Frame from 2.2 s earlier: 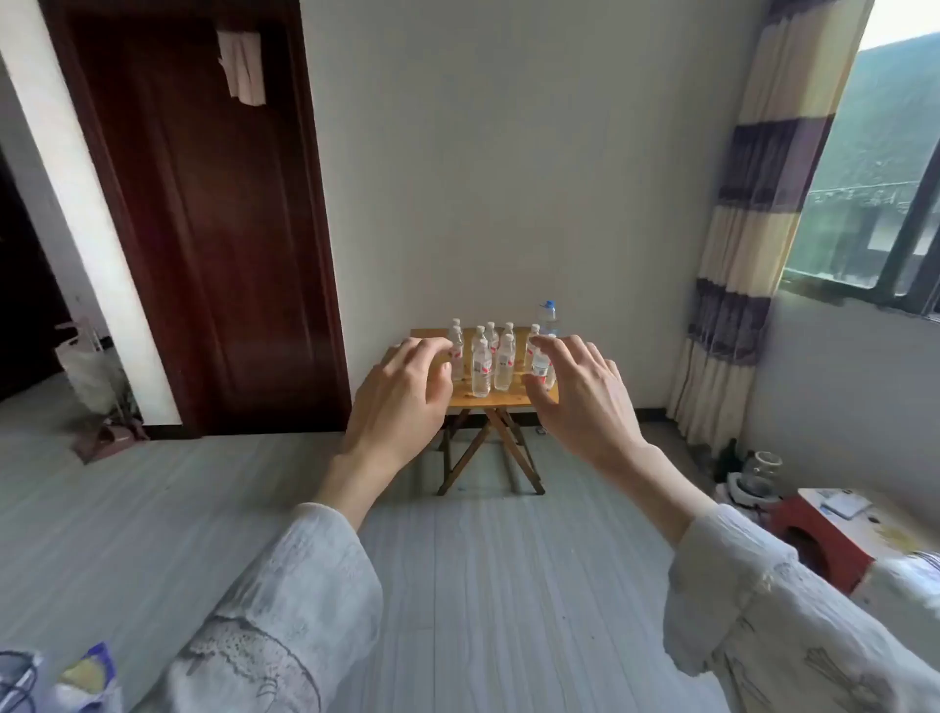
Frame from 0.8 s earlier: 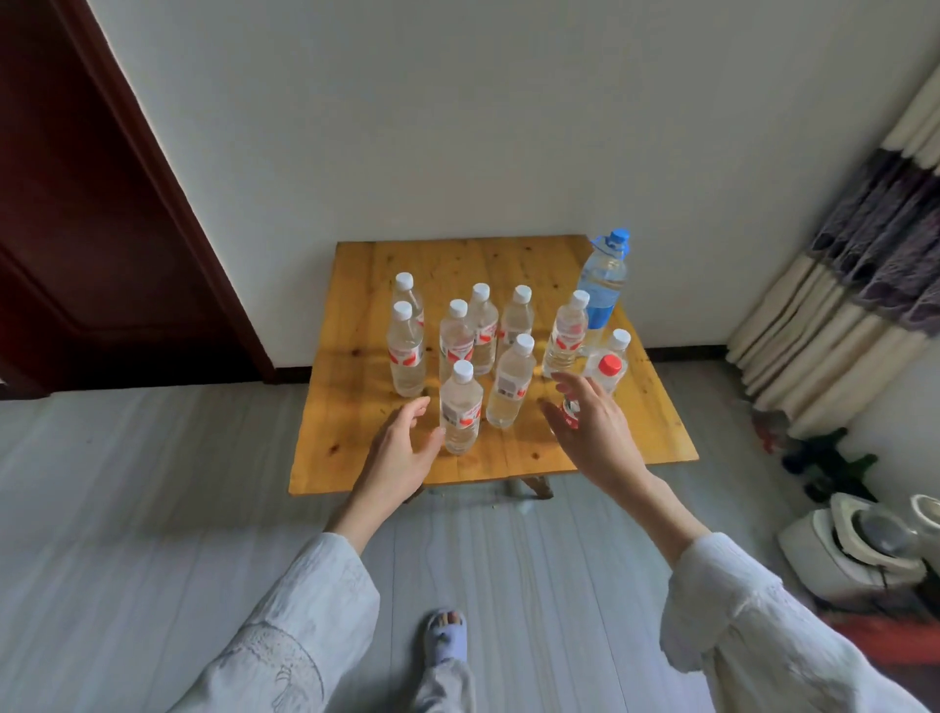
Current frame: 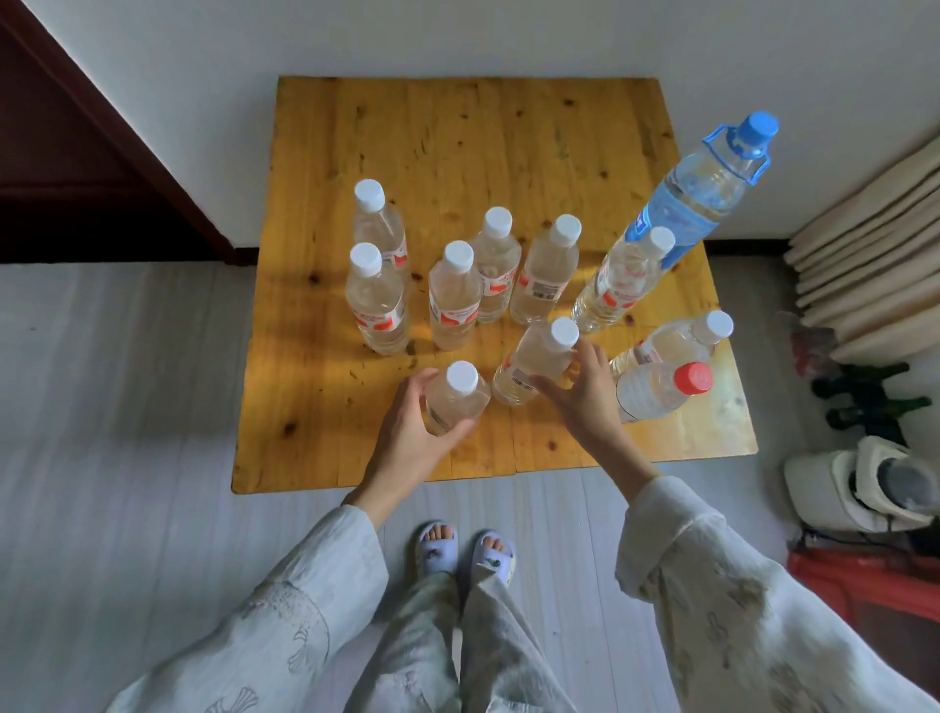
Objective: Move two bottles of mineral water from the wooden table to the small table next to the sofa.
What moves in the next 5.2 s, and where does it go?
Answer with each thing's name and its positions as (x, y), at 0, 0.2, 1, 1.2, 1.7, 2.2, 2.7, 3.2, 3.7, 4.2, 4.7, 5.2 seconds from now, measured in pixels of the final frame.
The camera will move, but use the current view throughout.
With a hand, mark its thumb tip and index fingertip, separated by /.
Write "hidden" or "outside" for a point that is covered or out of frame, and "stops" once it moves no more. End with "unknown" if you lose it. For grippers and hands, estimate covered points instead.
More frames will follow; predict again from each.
white-capped water bottle: (454, 398) (448, 381) (462, 372) (492, 365) (665, 591) hidden hidden hidden hidden hidden hidden hidden
white-capped water bottle: (535, 362) (530, 356) (555, 362) (597, 373) outside hidden hidden hidden hidden hidden hidden hidden
left hand: (472, 421)/(439, 369) (462, 393)/(431, 346) (469, 351)/(442, 321) (496, 339)/(481, 301) (710, 568)/(731, 526) unknown
right hand: (526, 378)/(562, 330) (518, 368)/(553, 321) (550, 358)/(576, 309) (598, 369)/(623, 315) outside unknown

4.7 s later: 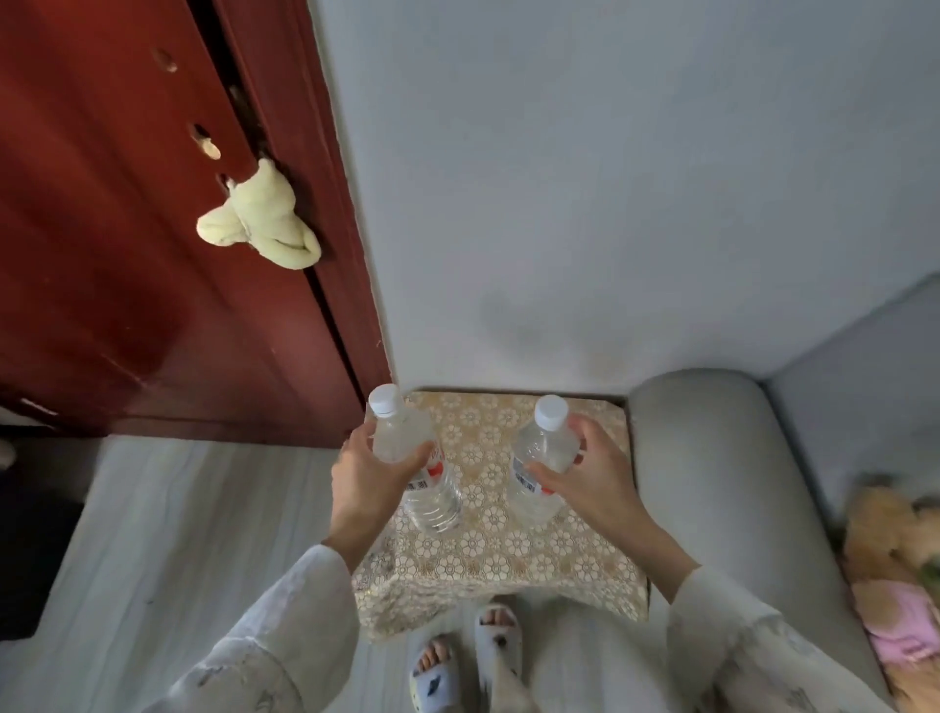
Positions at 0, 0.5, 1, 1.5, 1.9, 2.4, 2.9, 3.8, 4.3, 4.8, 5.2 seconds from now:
white-capped water bottle: (414, 460) (427, 388) (431, 370) (434, 373) (436, 366) (452, 370) stops
white-capped water bottle: (542, 460) (483, 389) (476, 374) (474, 368) (474, 368) (491, 369) stops
left hand: (430, 440)/(382, 421) (445, 376)/(401, 362) (455, 369)/(420, 347) (453, 374)/(423, 356) (459, 364)/(424, 360) (416, 399)/(397, 390) outside unknown
right hand: (519, 463)/(555, 412) (467, 390)/(489, 359) (470, 384)/(478, 349) (469, 375)/(483, 345) (475, 375)/(487, 359) (465, 393)/(464, 387) (116, 633)/(100, 622) unknown

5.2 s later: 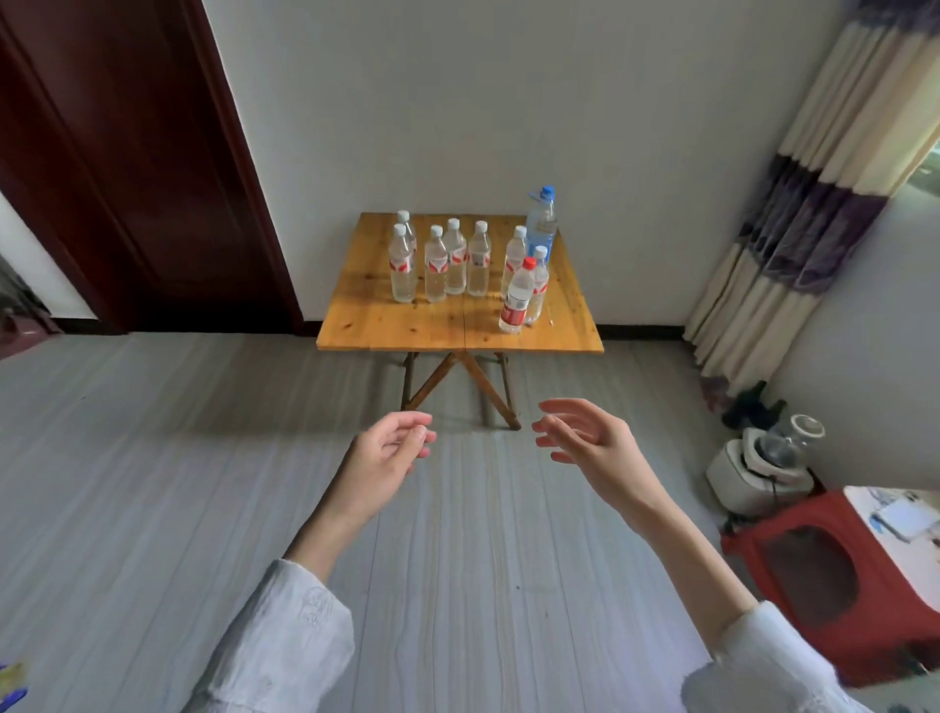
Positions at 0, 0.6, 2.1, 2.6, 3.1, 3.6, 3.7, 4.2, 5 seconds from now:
red-capped water bottle: (517, 295) (517, 295) (503, 287) (560, 296) (735, 471) outside hidden hidden hidden
white-capped water bottle: (536, 285) (536, 285) (538, 280) (604, 288) (809, 566) hidden hidden hidden hidden
left hand: (422, 429)/(436, 419) (481, 280)/(484, 279) (503, 260)/(502, 262) (568, 261)/(566, 265) (782, 422)/(786, 431) outside unknown
right hand: (544, 417)/(536, 408) (554, 264)/(550, 266) (538, 268)/(548, 264) (606, 278)/(622, 266) (824, 536)/(885, 554) unknown

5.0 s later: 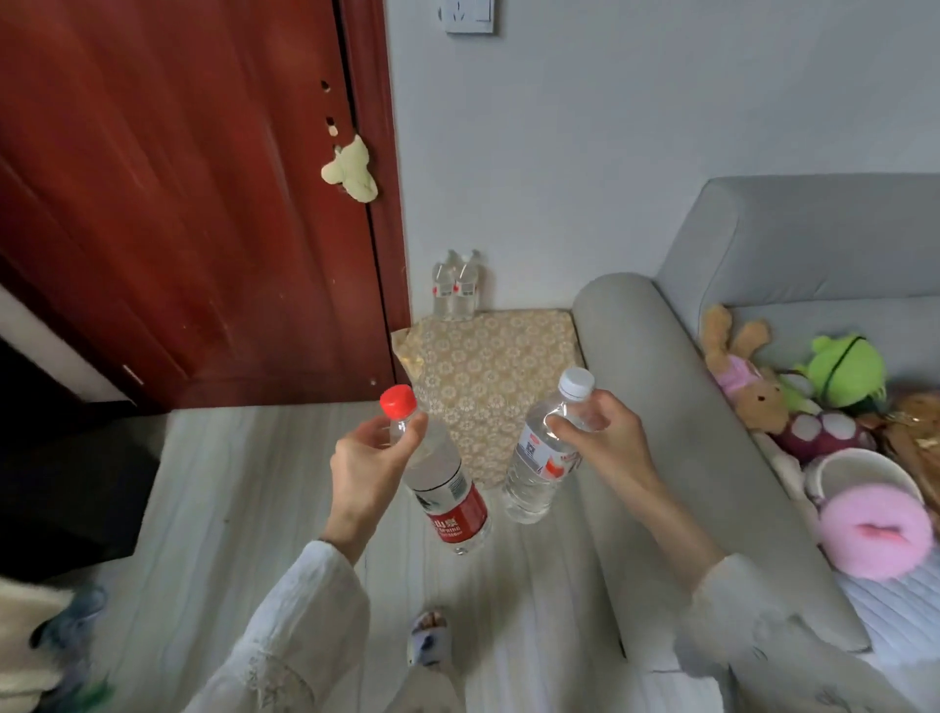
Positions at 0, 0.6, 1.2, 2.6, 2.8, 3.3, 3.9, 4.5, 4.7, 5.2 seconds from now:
red-capped water bottle: (438, 473) (486, 312) (497, 282) stops
white-capped water bottle: (546, 447) (554, 287) (534, 282) (513, 283) stops
left hand: (422, 411)/(414, 419) (486, 260)/(474, 269) (508, 255)/(496, 254) (498, 266)/(486, 250) (498, 257)/(485, 248) (389, 246)/(375, 245) outside unknown
right hand: (547, 417)/(560, 394) (552, 263)/(563, 256) (529, 266)/(538, 261) (507, 273)/(523, 274) (512, 263)/(515, 269) (429, 218)/(419, 225) (442, 584)/(439, 598) unknown

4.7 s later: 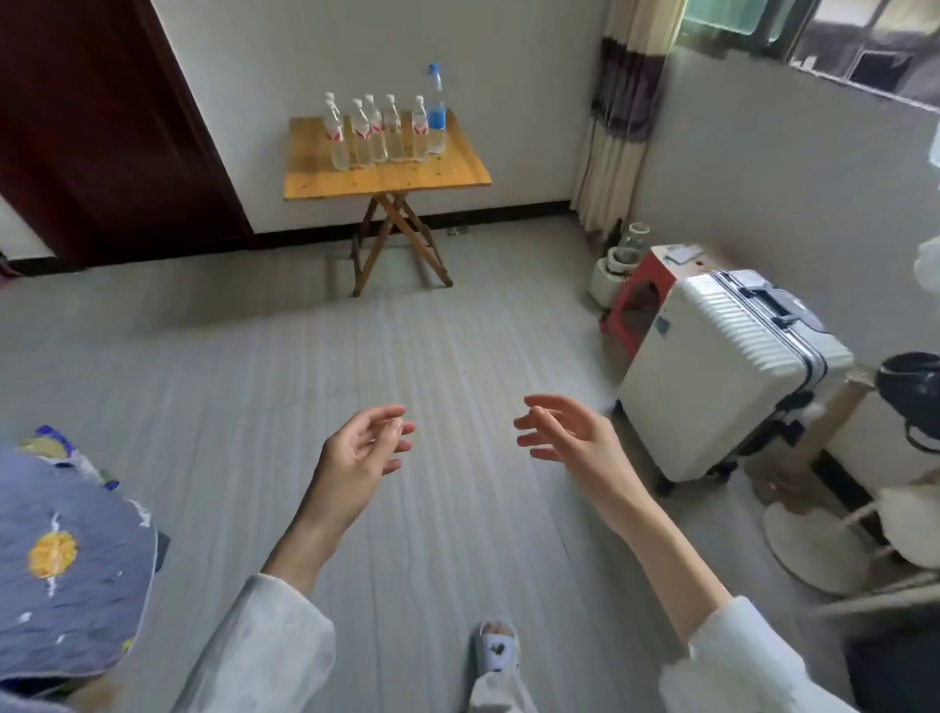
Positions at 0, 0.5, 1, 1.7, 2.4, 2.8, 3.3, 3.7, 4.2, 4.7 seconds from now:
white-capped water bottle: (394, 128) (394, 128) (394, 128) (394, 128) (398, 122) (403, 121) (451, 120) (496, 149) (550, 249) (652, 415)
white-capped water bottle: (420, 128) (420, 128) (420, 128) (420, 128) (419, 123) (425, 124) (474, 128) (501, 168) (519, 280) (596, 458)
left hand: (394, 420)/(408, 410) (414, 224)/(423, 219) (392, 124)/(399, 121) (385, 90)/(387, 89) (395, 104)/(399, 100) (403, 107)/(407, 106) (450, 111)/(456, 107) (499, 142)/(508, 138) (553, 242)/(565, 240) (652, 412)/(677, 427)
right hand: (532, 410)/(519, 403) (486, 207)/(479, 204) (445, 111)/(439, 113) (420, 81)/(419, 84) (418, 108)/(423, 105) (427, 114)/(432, 112) (472, 119)/(480, 120) (506, 155)/(518, 156) (531, 269)/(541, 272) (612, 462)/(629, 473)

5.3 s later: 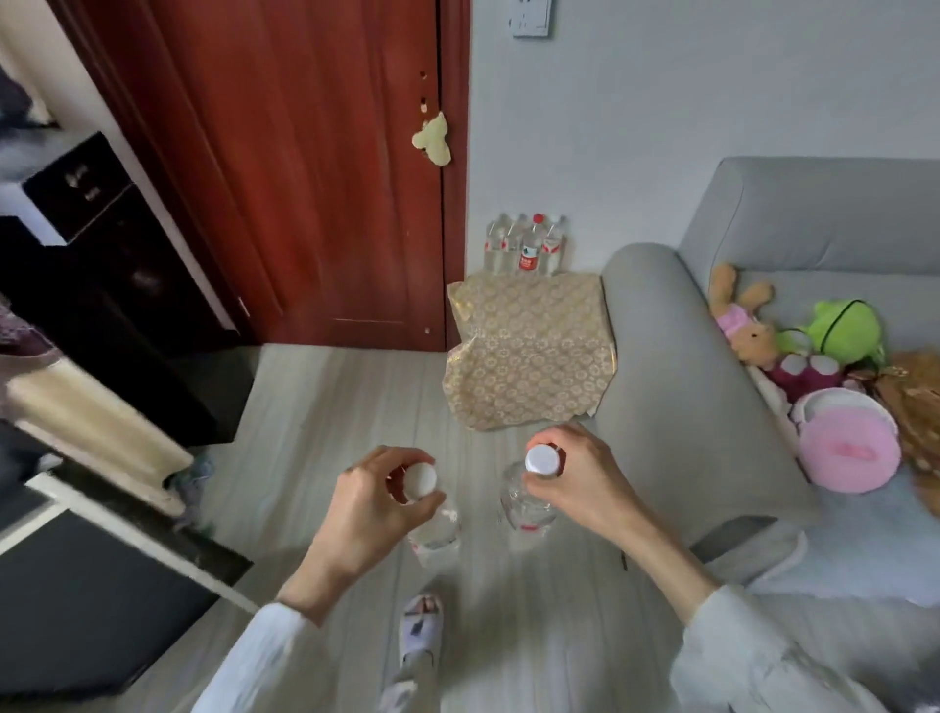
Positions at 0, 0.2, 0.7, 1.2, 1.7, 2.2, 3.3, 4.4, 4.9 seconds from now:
white-capped water bottle: (430, 515) (450, 367) (524, 218) (571, 183) (581, 201) (583, 215) (582, 177) hidden hidden
white-capped water bottle: (530, 497) (526, 391) (578, 247) (608, 200) (607, 213) (596, 222) (596, 176) hidden hidden
left hand: (441, 500)/(437, 469) (464, 368)/(458, 347) (522, 243)/(519, 227) (565, 211)/(560, 201) (576, 222)/(573, 216) (577, 230)/(574, 224) (536, 195)/(528, 197) outside unknown
right hand: (533, 478)/(532, 458) (530, 381)/(529, 367) (576, 253)/(579, 248) (604, 210)/(606, 209) (607, 221)/(609, 220) (591, 231)/(592, 228) (546, 184)/(540, 193) outside unknown

